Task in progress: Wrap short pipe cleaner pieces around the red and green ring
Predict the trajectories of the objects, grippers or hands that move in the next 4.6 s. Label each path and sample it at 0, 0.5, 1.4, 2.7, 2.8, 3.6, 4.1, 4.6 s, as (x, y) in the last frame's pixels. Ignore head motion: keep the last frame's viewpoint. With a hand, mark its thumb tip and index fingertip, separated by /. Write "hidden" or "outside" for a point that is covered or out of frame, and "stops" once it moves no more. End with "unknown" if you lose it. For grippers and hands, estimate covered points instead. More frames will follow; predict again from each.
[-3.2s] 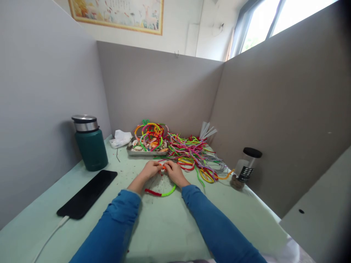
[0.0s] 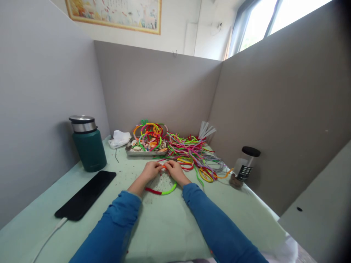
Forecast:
red, green and orange wrapped ring: (165, 193) (164, 192) (165, 193) (164, 193) (164, 194) (167, 183) (175, 182) (174, 179)
left hand: (162, 167)/(163, 170) (160, 167)/(162, 168) (161, 169)/(162, 171) (163, 168)/(162, 170) (163, 168)/(162, 171) (157, 160)/(157, 164) (160, 163)/(159, 166) (160, 160)/(159, 164)
right hand: (166, 164)/(165, 167) (166, 164)/(165, 167) (165, 165)/(164, 168) (165, 165)/(164, 169) (165, 166)/(164, 169) (168, 161)/(167, 163) (171, 160)/(171, 162) (173, 158)/(172, 161)

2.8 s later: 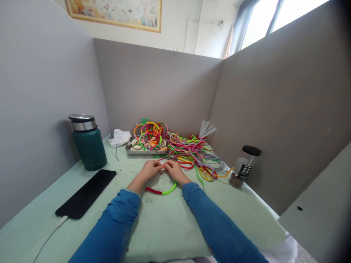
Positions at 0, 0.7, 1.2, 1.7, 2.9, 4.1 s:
red, green and orange wrapped ring: (165, 193) (167, 182) (175, 181) stops
left hand: (163, 167)/(162, 169) (158, 159)/(157, 162) (160, 161)/(159, 165) (161, 159)/(159, 162) (162, 164)/(162, 168) (162, 160)/(160, 165)
right hand: (165, 165)/(164, 168) (169, 159)/(168, 162) (171, 159)/(171, 161) (173, 157)/(172, 160) stops

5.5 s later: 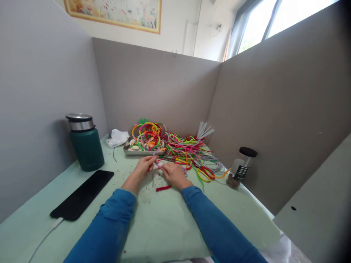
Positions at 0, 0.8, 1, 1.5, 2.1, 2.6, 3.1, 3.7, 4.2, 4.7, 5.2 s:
purple pipe cleaner: (159, 166) (157, 160) (154, 169) (160, 196) (160, 198) (163, 198) (163, 196) (161, 192) (157, 188) stops
small yellow and red scissors: (204, 174) (204, 174) (204, 174) (204, 174) (204, 174) (204, 174) (204, 174) (200, 173) (208, 172) (202, 164) (185, 173)
left hand: (158, 157)/(159, 157) (142, 151)/(143, 150) (148, 153)/(151, 154) (164, 166)/(165, 168) (163, 167)/(164, 166) (164, 167)/(164, 168) (163, 166)/(163, 167) (162, 164)/(160, 167) (159, 160)/(155, 164) (159, 160)/(157, 163) (161, 162)/(159, 164)
right hand: (162, 169)/(162, 170) (174, 162)/(173, 164) (173, 162)/(170, 169) (167, 164)/(165, 165) (167, 166)/(165, 166) (167, 165)/(165, 166) (171, 162)/(169, 164) (204, 172)/(204, 168) (207, 171)/(206, 165) (199, 157)/(197, 157) (179, 169)/(180, 161)

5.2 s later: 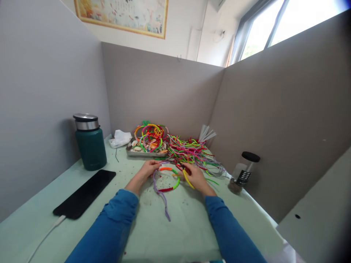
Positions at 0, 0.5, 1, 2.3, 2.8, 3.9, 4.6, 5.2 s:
purple pipe cleaner: (158, 192) (158, 191) (158, 191) (158, 194) (157, 194) (150, 198) (150, 191) (150, 190)
small yellow and red scissors: (186, 175) (178, 179) (180, 178) (191, 175) (212, 176) stops
large red and yellow scissors: (180, 166) (180, 166) (180, 166) (180, 166) (184, 165) (192, 161) (184, 176) (187, 174)
right hand: (180, 171)/(182, 163) (174, 178)/(173, 169) (178, 177)/(175, 170) (186, 175)/(186, 166) (185, 169)/(185, 165) (194, 160)/(186, 157) (179, 176)/(177, 170) (182, 169)/(185, 167)

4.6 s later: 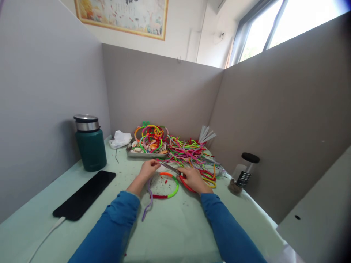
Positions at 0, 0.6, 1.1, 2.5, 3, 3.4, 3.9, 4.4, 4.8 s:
purple pipe cleaner: (150, 192) (150, 191) (150, 191) (145, 191) (147, 189) (155, 181) (154, 186) stops
left hand: (160, 165)/(160, 166) (159, 166)/(158, 166) (158, 164)/(158, 165) (166, 175)/(165, 175) (167, 168)/(163, 168) (166, 159)/(164, 158) (162, 162)/(161, 163) stops
right hand: (179, 177)/(177, 171) (182, 170)/(185, 168) unknown

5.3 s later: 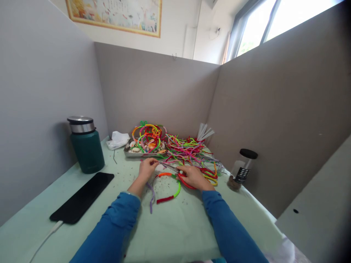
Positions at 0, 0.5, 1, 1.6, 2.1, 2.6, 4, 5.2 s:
purple pipe cleaner: (151, 188) (151, 188) (151, 188) (150, 188) (151, 188) (151, 188) (150, 187) (173, 166)
large red and yellow scissors: (183, 175) (183, 176) (182, 176) (182, 175) (182, 176) (182, 175) (178, 171) (199, 164)
left hand: (158, 163)/(158, 163) (158, 163)/(158, 163) (158, 164)/(158, 163) (159, 163)/(158, 165) (160, 163)/(158, 165) (160, 163)/(159, 165) (168, 167)/(168, 168) (164, 168)/(161, 173)
right hand: (178, 177)/(177, 168) (178, 177)/(176, 169) (178, 177)/(176, 171) (180, 176)/(176, 170) (177, 178)/(176, 169) (176, 178)/(176, 169) (174, 166)/(172, 161) (196, 159)/(197, 156)

